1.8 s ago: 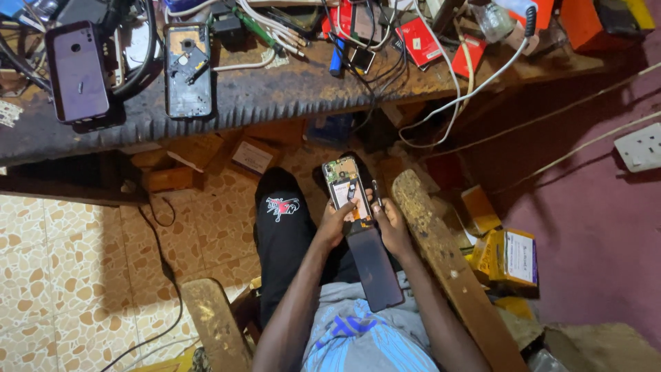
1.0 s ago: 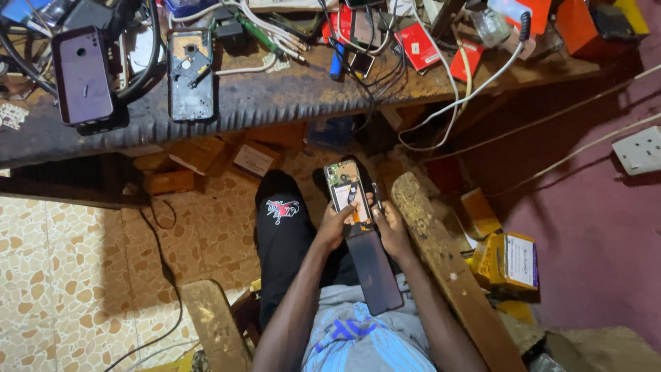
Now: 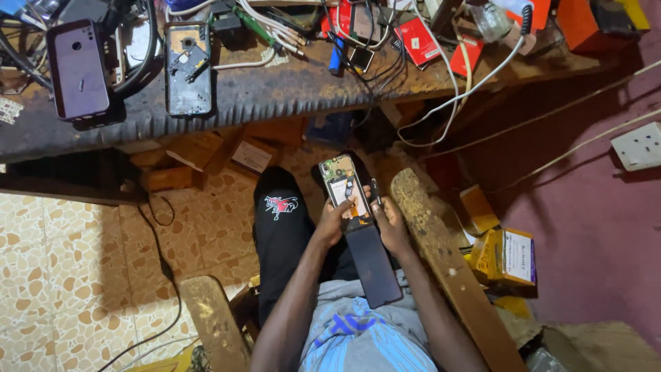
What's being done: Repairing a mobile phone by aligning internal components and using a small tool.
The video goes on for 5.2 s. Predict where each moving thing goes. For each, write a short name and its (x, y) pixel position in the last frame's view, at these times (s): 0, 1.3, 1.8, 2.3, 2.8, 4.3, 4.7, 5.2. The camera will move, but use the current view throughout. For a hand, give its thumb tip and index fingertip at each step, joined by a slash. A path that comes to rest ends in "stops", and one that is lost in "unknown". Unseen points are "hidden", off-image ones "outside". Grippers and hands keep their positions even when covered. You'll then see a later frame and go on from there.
small thin dark repair tool: (376, 192) (379, 167) (360, 159) (379, 153) (394, 156) (361, 177) (358, 174) (380, 168)
right hand: (374, 204)/(369, 206) (369, 182)/(369, 182) (356, 168)/(350, 164) (371, 160)/(359, 164) (387, 156)/(371, 170) (357, 176)/(350, 166) (351, 178)/(345, 169) (357, 177)/(357, 184)

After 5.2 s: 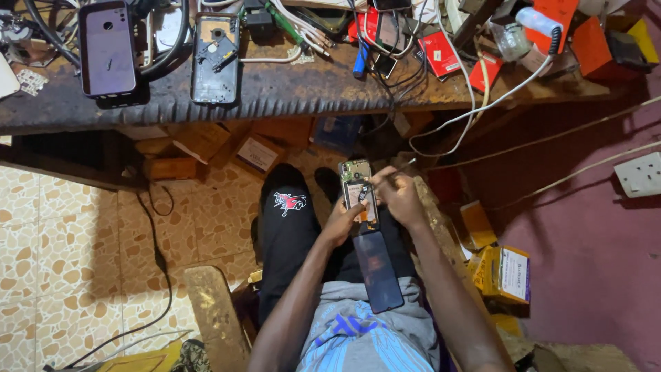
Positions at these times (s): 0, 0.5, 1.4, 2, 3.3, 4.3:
small thin dark repair tool: (397, 172) (379, 188) (401, 164) (376, 173) (352, 176) (379, 172)
right hand: (373, 179)/(372, 185) (354, 194)/(352, 188) (393, 175)/(383, 179) (378, 180)/(369, 172) (357, 183)/(355, 173) (380, 181)/(378, 171)

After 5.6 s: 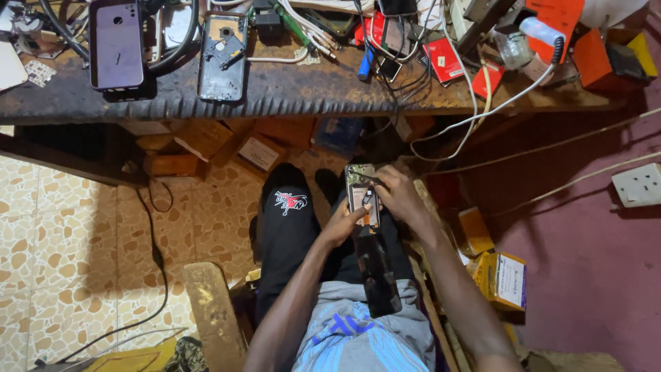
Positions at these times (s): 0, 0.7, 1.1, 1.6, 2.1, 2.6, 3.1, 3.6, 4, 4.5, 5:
opened phone body with exposed battery: (362, 196) (363, 198) (362, 198) (358, 197) (354, 199) (349, 200) (301, 234) (322, 274) (329, 287) (315, 285) (292, 238)
phone display panel with flex cable: (378, 275) (380, 276) (380, 277) (378, 276) (377, 275) (388, 264) (392, 276) (376, 315) (364, 308) (354, 296) (370, 261)
small thin dark repair tool: (370, 179) (368, 179) (359, 169) (401, 206) (400, 257) (411, 242) (436, 284) (420, 314) (404, 294) (380, 287) (397, 254)
left hand: (379, 205)/(374, 200) (372, 207)/(368, 200) (375, 208)/(370, 201) (375, 204)/(370, 196) (363, 208)/(367, 195) (355, 204)/(362, 196) (311, 252)/(325, 226) (314, 300)/(342, 248) (319, 309)/(329, 280) (315, 293)/(324, 277) (290, 234)/(290, 220)
right hand: (374, 185)/(370, 177) (376, 188)/(372, 179) (372, 181)/(366, 169) (395, 209)/(392, 201) (386, 262)/(388, 260) (397, 264)/(402, 250) (407, 284)/(417, 288) (389, 319)/(394, 319) (374, 305)/(372, 284) (363, 294)/(369, 296) (374, 259)/(375, 256)

